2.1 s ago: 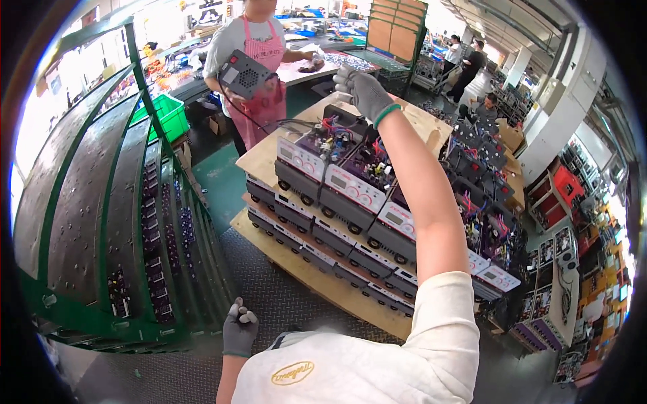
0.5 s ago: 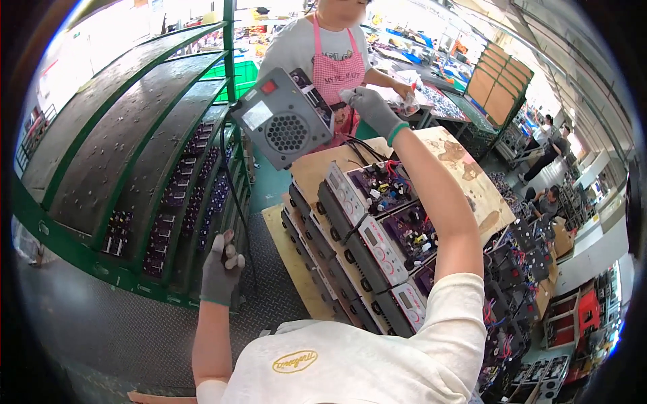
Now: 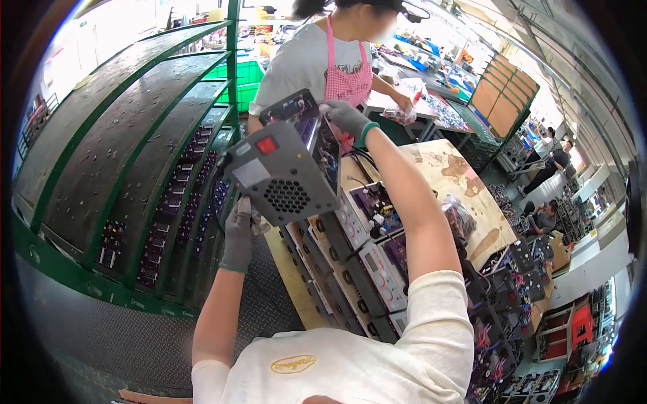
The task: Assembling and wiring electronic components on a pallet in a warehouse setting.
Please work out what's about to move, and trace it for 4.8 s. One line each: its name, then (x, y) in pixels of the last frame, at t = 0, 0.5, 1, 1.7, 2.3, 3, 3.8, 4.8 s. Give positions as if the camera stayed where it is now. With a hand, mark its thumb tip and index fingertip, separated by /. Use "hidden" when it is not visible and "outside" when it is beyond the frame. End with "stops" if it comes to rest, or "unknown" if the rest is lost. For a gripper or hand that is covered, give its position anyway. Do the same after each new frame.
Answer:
open grey welding machine with purple circuit boards: (286, 162) (262, 167) (217, 237) (186, 321) (188, 300) (235, 180) (319, 104) (401, 156)
left hand: (244, 200)/(255, 200) (208, 211)/(223, 200) (186, 261)/(193, 243) (171, 314)/(165, 284) (172, 290)/(165, 256) (186, 221)/(151, 195) (260, 109)/(272, 110) (376, 140)/(376, 145)
right hand: (322, 106)/(324, 109) (313, 106)/(313, 106) (320, 158)/(321, 147) (311, 229)/(316, 218) (301, 223)/(309, 216) (327, 115)/(330, 114) (377, 103)/(381, 107) (442, 165)/(447, 167)

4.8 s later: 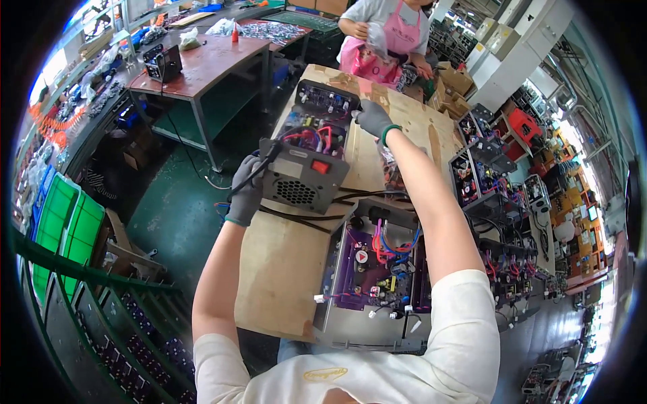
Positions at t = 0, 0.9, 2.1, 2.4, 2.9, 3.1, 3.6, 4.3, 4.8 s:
clear plastic bag of red and black parts: (375, 42) (375, 42) (223, 219) (192, 266) (165, 319) (177, 323) (286, 393) (468, 340) (467, 402)
orange-handled cutting pliers: hidden hidden hidden (249, 83) (228, 92) (573, 265) (549, 389) outside outside
left hand: (267, 163)/(268, 163) (230, 248)/(239, 235) (176, 236)/(175, 226) (156, 299)/(152, 289) (137, 341)/(133, 328) (146, 349)/(142, 333) outside (508, 373)/(512, 360) outside
right hand: (357, 112)/(361, 109) (318, 74)/(340, 50) (210, 159)/(201, 137) (272, 88)/(283, 69) (254, 109)/(261, 103) (594, 255)/(569, 255) (563, 387)/(553, 389) outside outside

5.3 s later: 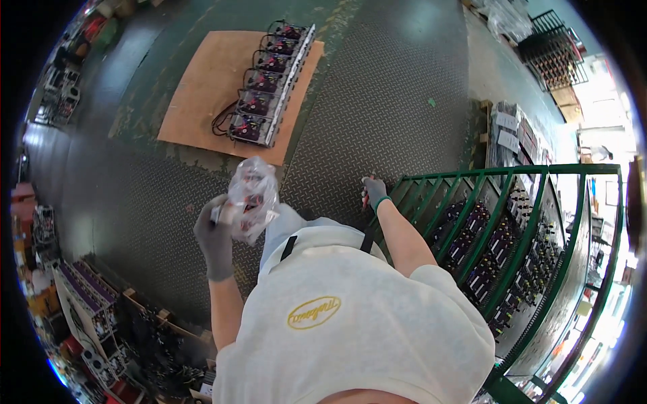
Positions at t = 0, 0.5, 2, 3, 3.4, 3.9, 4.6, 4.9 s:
clear plastic bag of red and black parts: (252, 199) (314, 108) stops
orange-handled cutting pliers: (365, 194) (372, 156) (292, 128) (279, 130) (279, 130) (283, 121) (277, 120) (279, 119)
left hand: (224, 207)/(222, 201) (300, 101)/(303, 99) (278, 142)/(280, 141) (277, 142)/(282, 135) (273, 134)/(276, 129) stops
right hand: (362, 179)/(364, 184) (372, 148)/(372, 151) (292, 126)/(289, 131) (279, 126)/(275, 130) (280, 127)/(275, 130) (293, 122)/(284, 118) (282, 120)/(277, 119) (281, 122)/(276, 121)

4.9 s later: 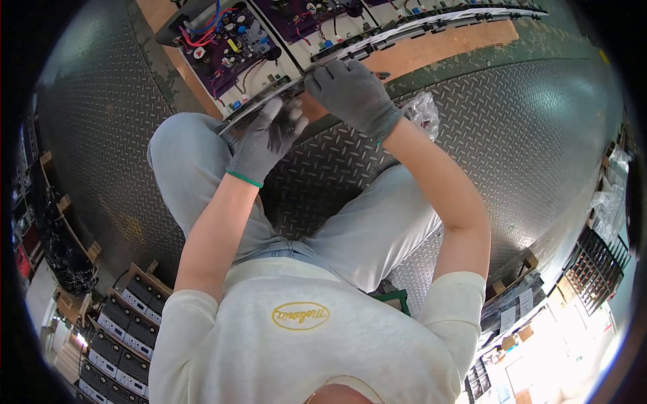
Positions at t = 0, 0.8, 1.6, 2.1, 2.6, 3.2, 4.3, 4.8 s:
orange-handled cutting pliers: (323, 83) (338, 69) (334, 77) (334, 73) (335, 73) (332, 86) (392, 169) (405, 176)
left hand: (276, 102)/(285, 94) (280, 101)/(287, 90) (279, 98)/(288, 90) (283, 98)/(294, 95) (279, 96)/(293, 95) (296, 125)/(309, 124) (293, 203)/(292, 202) (328, 181)/(327, 176)
right hand: (325, 91)/(316, 78) (324, 84)/(316, 74) (324, 85)/(324, 79) (327, 81)/(327, 77) (328, 83)/(331, 83) (348, 89)/(345, 84) (392, 172)/(389, 161) (400, 182)/(401, 169)

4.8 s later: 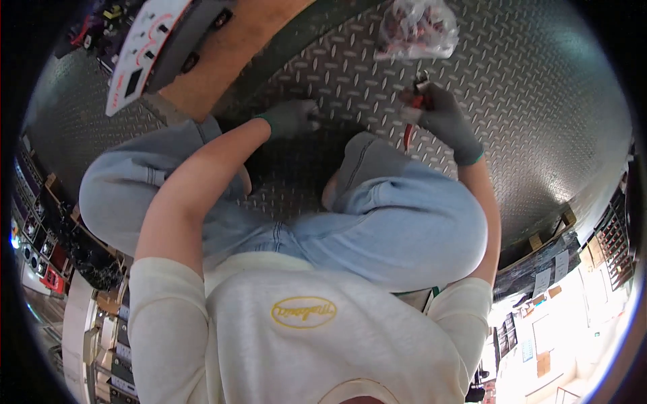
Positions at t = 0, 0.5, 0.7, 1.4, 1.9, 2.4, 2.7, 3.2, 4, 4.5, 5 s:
orange-handled cutting pliers: (417, 104) (522, 32) hidden outside outside hidden hidden hidden hidden hidden hidden
handful of small black knobs: hidden (339, 46) (350, 31) outside outside outside outside outside outside outside outside
left hand: (316, 122)/(316, 116) (359, 19)/(372, 23) (364, 6)/(376, 6) outside outside outside outside outside outside unknown
right hand: (408, 113)/(408, 94) (572, 45)/outside unknown

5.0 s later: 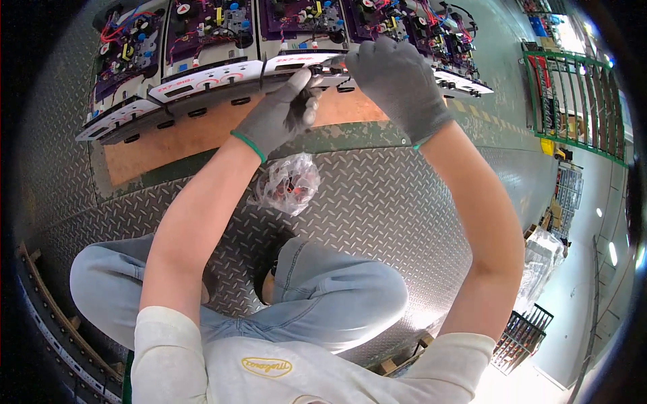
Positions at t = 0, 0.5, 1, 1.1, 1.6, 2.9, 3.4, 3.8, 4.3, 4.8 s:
orange-handled cutting pliers: (346, 63) (349, 64) (368, 66) (369, 66) (359, 62) (366, 136) (329, 189) (342, 185) (345, 194) (345, 194)
handful of small black knobs: (299, 107) (300, 105) (312, 107) (311, 108) (322, 95) (278, 138) (306, 126) (374, 108) (351, 98) (225, 107)
left hand: (304, 73)/(319, 83) (319, 77)/(323, 88) (328, 86)/(335, 88) (331, 86)/(335, 89) (332, 66)/(338, 75) (297, 122)/(305, 124) (305, 114)/(317, 111) (382, 100)/(388, 102) (362, 81)/(366, 91) (218, 94)/(233, 90)
right hand: (364, 67)/(367, 63) (371, 56)/(364, 50) (391, 70)/(390, 64) (387, 69)/(387, 63) (380, 64)/(377, 55) (376, 149)/(379, 127) (322, 200)/(334, 186) (334, 195)/(350, 185) (292, 137)/(291, 117) (263, 113)/(269, 97)

